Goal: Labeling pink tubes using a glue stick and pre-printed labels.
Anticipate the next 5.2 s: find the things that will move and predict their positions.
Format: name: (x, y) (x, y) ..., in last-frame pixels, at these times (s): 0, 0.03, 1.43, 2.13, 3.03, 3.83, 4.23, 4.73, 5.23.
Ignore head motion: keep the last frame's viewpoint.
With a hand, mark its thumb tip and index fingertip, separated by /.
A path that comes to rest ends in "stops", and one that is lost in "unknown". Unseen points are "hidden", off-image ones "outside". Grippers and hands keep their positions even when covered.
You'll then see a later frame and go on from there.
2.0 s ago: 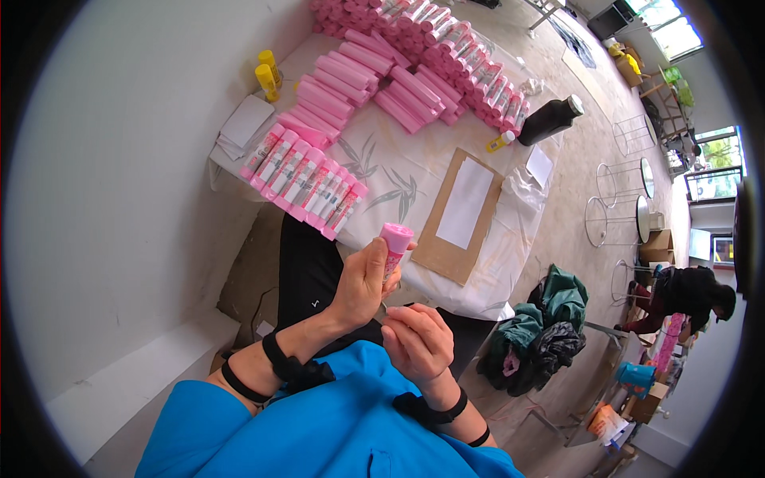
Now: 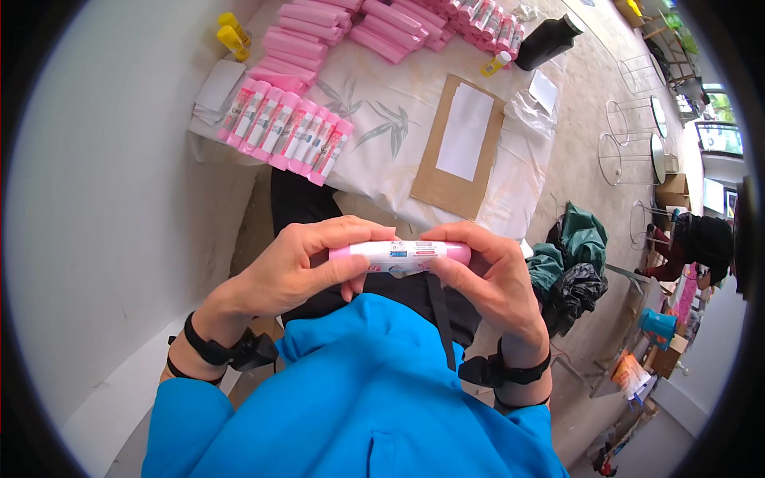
pink roll: hidden hidden (414, 21) (454, 160) (464, 158) (465, 158) (466, 154) (464, 147) (461, 139)
left hand: (371, 269)/(390, 240) (369, 267)/(389, 238) (227, 142)/(225, 127) (398, 140)/(395, 116) (442, 159)/(454, 156) (445, 165)/(457, 155) (451, 149)/(454, 136) (445, 141)/(447, 125) (447, 180)/(453, 161)
right hand: (427, 267)/(429, 243) (426, 265)/(427, 241) (407, 35)/(417, 20) (470, 179)/(477, 163) (464, 196)/(456, 196) (466, 177)/(459, 168) (469, 178)/(470, 162) (459, 166)/(464, 145) (468, 152)/(470, 133)

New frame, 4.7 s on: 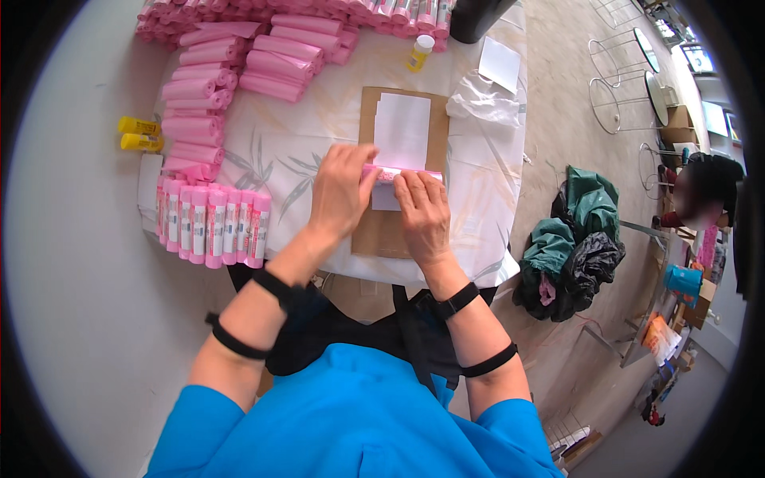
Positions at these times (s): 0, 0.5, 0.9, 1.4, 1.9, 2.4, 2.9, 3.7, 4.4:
pink roll: (402, 176) (396, 165) (503, 138) (426, 282) (385, 427) (386, 475) (386, 429) (372, 454) (353, 434)
printed paper label with white back: (402, 143) (398, 148) (491, 123) (443, 265) (384, 432) outside (386, 428) (375, 454) (349, 439)
left hand: (375, 176)/(372, 157) (393, 217)/(394, 194) (404, 215)/(395, 195) (416, 346)/(419, 262) (367, 445)/(375, 405) (370, 476)/(363, 468) (350, 428)/(375, 409) (354, 465)/(352, 448) (335, 468)/(352, 409)
right hand: (401, 199)/(401, 174) (409, 178)/(404, 157) (506, 141)/(510, 134) (443, 291)/(469, 283) (393, 433)/(394, 422) (389, 477)/outside (391, 432)/(383, 440) (394, 445)/(388, 450) (381, 424)/(358, 435)

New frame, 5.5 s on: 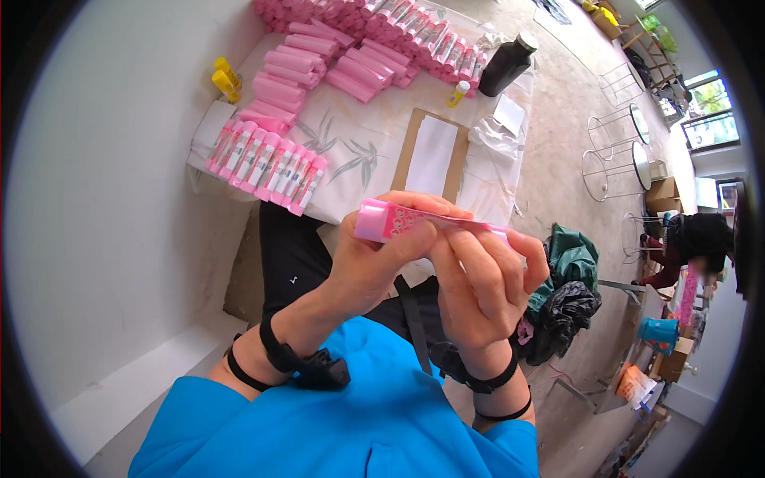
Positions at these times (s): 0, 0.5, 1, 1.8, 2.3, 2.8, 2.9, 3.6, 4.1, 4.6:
pink roll: (430, 231) (467, 278) (449, 265) (440, 260) (447, 261) (440, 252) (443, 251) (439, 249) (432, 250) (412, 237)
printed paper label with white back: (433, 226) (472, 276) (451, 264) (443, 258) (450, 257) (443, 248) (446, 247) (439, 244) (434, 246) (417, 233)
left hand: (423, 223)/(443, 206) (464, 270)/(479, 258) (430, 234)/(456, 242) (425, 236)/(449, 239) (441, 243)/(456, 238) (431, 241)/(445, 232) (434, 241)/(447, 231) (408, 235)/(439, 226) (421, 273)/(430, 227) (415, 248)/(410, 218)
right hand: (438, 256)/(434, 233) (429, 287)/(466, 280) (490, 308)/(546, 244) (469, 289)/(488, 250) (450, 285)/(456, 266) (446, 270)/(449, 254) (447, 267)/(447, 252) (436, 268)/(433, 241) (427, 269)/(437, 239) (421, 252)/(431, 223)

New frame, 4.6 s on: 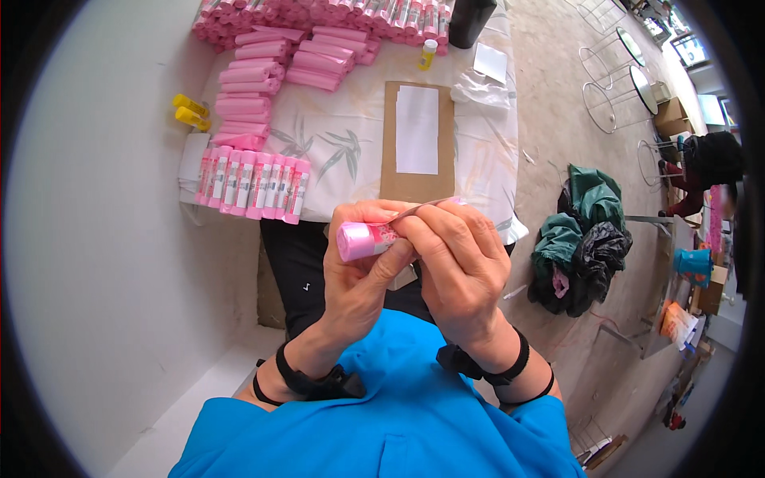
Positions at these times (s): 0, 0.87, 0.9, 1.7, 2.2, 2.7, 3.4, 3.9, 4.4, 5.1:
pink roll: (397, 233) (394, 251) (394, 251) (410, 262) (411, 263) (383, 245) (416, 186) (375, 208) (306, 241) (279, 235)
printed paper label with white back: (402, 228) (395, 251) (395, 251) (410, 262) (413, 263) (389, 248) (419, 190) (375, 206) (308, 243) (280, 241)
left hand: (403, 245)/(389, 213) (369, 254)/(362, 227) (371, 254)/(361, 227) (393, 263)/(375, 233) (416, 261)/(381, 245) (384, 222)/(352, 219) (400, 159)/(440, 160) (338, 172)/(404, 195) (276, 230)/(326, 239) (254, 230)/(301, 217)
right hand: (411, 247)/(413, 214) (409, 287)/(428, 211) (410, 287)/(426, 220) (424, 283)/(446, 252) (437, 269)/(451, 243) (409, 260)/(426, 236) (407, 267)/(421, 243) (435, 330)/(455, 296) (364, 286)/(349, 281) (327, 277)/(310, 269)

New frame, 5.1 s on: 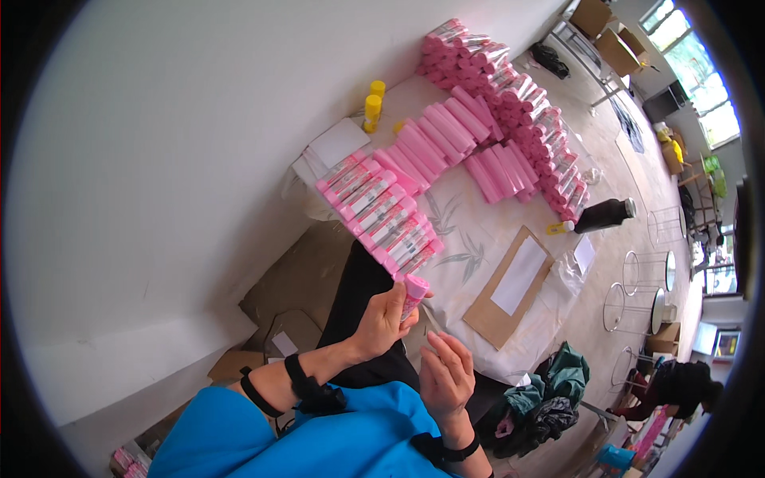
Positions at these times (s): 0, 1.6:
pink roll: (410, 300) (441, 350)
printed paper label with white back: (408, 305) (435, 354)
left hand: (398, 283)/(431, 296) (449, 341)/(443, 358)
right hand: (426, 357)/(427, 347) (440, 361)/(454, 332)

